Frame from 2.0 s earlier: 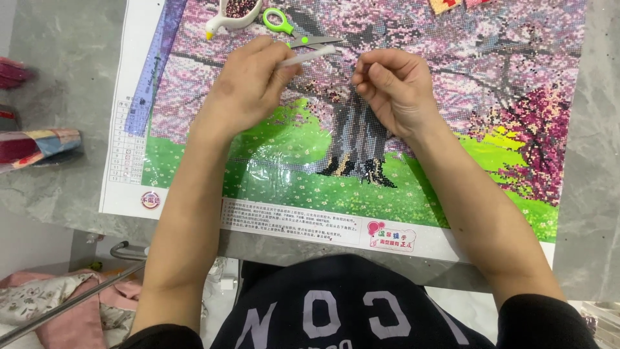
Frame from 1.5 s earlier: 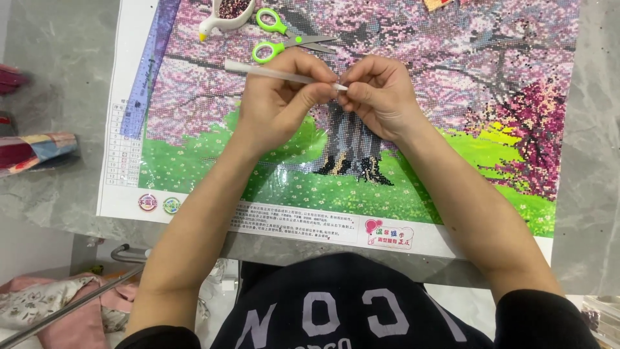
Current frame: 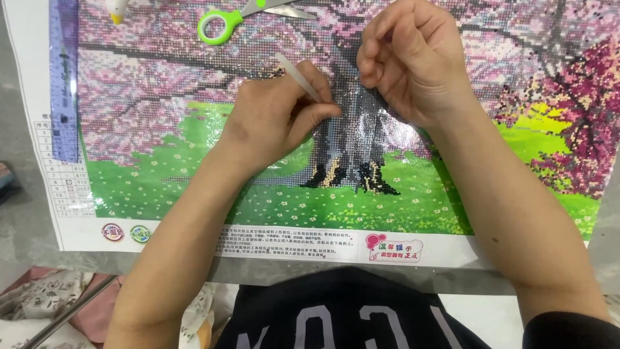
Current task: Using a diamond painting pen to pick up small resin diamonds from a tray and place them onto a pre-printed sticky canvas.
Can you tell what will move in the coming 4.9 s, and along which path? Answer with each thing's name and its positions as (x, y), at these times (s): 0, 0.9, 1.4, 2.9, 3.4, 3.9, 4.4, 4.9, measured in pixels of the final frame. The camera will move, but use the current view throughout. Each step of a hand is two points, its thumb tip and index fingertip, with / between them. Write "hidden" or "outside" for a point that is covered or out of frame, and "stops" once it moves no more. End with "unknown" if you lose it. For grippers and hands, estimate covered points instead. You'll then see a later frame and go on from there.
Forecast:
translucent white diamond painting pen: (302, 81) (229, 48) (198, 54) (147, 121) (156, 121) (224, 182) (211, 204) (217, 187)
small dark purple lump: (388, 36) hidden hidden (375, 113) (372, 114) hidden hidden hidden
left hand: (340, 110)/(325, 99) (292, 58)/(277, 65) (249, 53)/(247, 57) (228, 117)/(219, 105) (236, 116)/(227, 107) (301, 167)/(286, 151) (301, 242)/(283, 220) (295, 243)/(281, 214)
right hand: (396, 25)/(379, 36) (342, 139)/(343, 106) (338, 108)/(347, 117) (398, 81)/(360, 121) (398, 86)/(358, 120) (343, 135)/(376, 129) (367, 212)/(396, 153) (368, 223)/(400, 169)

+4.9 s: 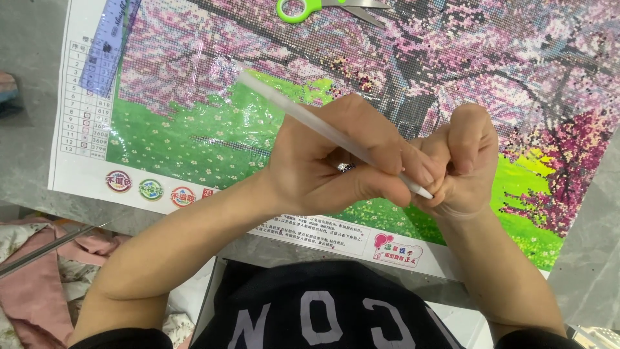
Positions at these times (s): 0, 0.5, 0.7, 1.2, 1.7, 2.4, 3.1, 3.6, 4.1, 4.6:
translucent white diamond painting pen: (334, 135) (341, 122) (355, 113) (374, 120) (372, 116) (369, 115) (367, 119) (359, 88) (338, 67) (337, 57)
left hand: (404, 196)/(393, 170) (411, 187)/(397, 171) (414, 183)/(404, 168) (417, 198)/(406, 181) (403, 199)/(397, 182) (375, 159)/(363, 146) (371, 162)/(359, 147) (380, 149)/(366, 132) (366, 79)/(352, 83) (367, 87)/(357, 84)
right hand: (429, 204)/(459, 165) (423, 202)/(453, 163) (422, 208)/(445, 169) (418, 211)/(429, 189) (428, 185)/(443, 159) (493, 88)/(472, 76) (485, 86)/(463, 73) (423, 105)/(419, 109) (362, 176)/(362, 160) (391, 155)/(379, 144)

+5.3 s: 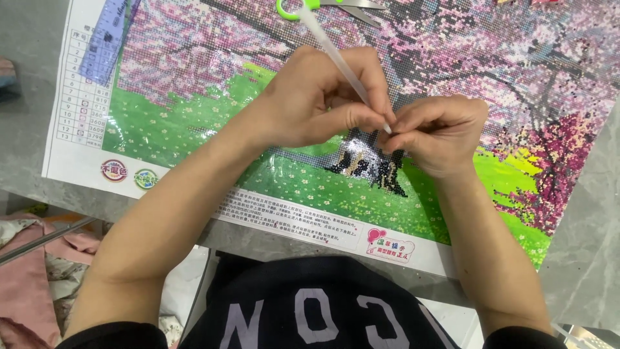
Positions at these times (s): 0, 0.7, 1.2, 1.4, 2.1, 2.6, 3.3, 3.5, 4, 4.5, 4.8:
translucent white diamond painting pen: (346, 71) (319, 23) (322, 26) (323, 29) (326, 35) (327, 36) (331, 42) stops
left hand: (391, 120)/(384, 112) (339, 31)/(335, 29) (346, 38)/(344, 48) (346, 40)/(346, 53) (348, 48)/(346, 51) (351, 49)/(346, 50) (355, 55)/(350, 55) (356, 56)/(351, 57) (360, 60)/(357, 66) (361, 61)/(358, 69) (360, 60)/(352, 56)
right hand: (389, 148)/(396, 131) (466, 59)/(442, 75) (400, 73)/(422, 48) (390, 81)/(393, 64) (363, 109)/(368, 82) (394, 72)/(407, 69) (436, 70)/(433, 64) (415, 59)/(420, 73) (387, 88)/(374, 76) (385, 95)/(366, 77) (381, 84)/(381, 67)

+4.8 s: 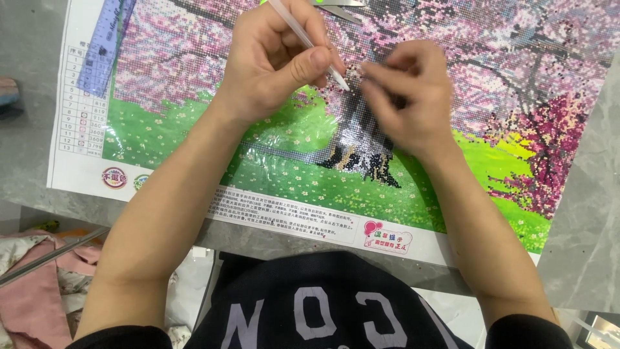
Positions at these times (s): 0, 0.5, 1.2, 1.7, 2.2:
translucent white diamond painting pen: (306, 41) (313, 51) (311, 105) (313, 121) (320, 130)
left hand: (332, 54)/(326, 51) (344, 69)/(338, 63) (360, 99)/(372, 95) (362, 112)/(375, 107) (381, 121)/(371, 113)
right hand: (364, 79)/(362, 63) (425, 77)/(426, 56) (406, 97)/(397, 93) (402, 109)/(394, 96) (408, 105)/(397, 97)

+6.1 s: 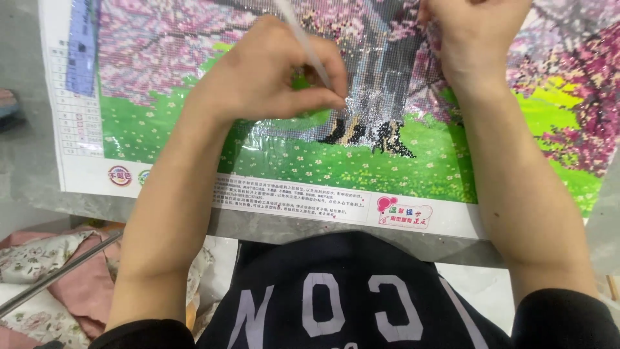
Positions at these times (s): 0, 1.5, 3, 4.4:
translucent white diamond painting pen: (305, 44) (314, 9) (335, 10) outside
left hand: (347, 108)/(338, 104) (336, 52)/(320, 59) outside outside
right hand: (420, 0)/(436, 11) (385, 26)/(386, 16) outside outside

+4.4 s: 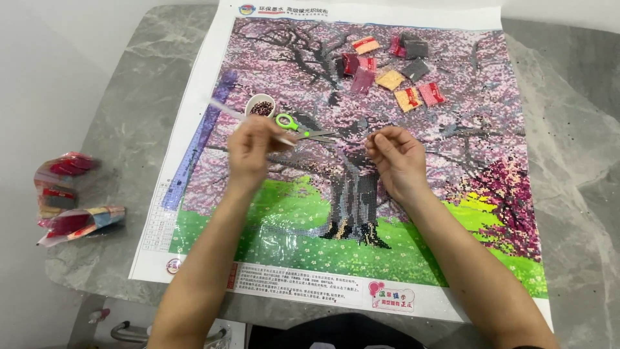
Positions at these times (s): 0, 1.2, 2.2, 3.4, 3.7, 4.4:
translucent white diamond painting pen: (250, 122) (277, 145) (291, 155) (311, 160) (298, 149) (300, 166)
left hand: (261, 124)/(282, 136) (298, 158)/(301, 158) (303, 163)/(304, 158) (327, 165)/(319, 166) (319, 162)/(318, 157) (324, 184)/(322, 179)
right hand: (377, 138)/(378, 132) (340, 172)/(337, 170) (348, 166)/(341, 165) (342, 163)/(337, 161) (343, 162)/(337, 160) (345, 164)/(343, 161)

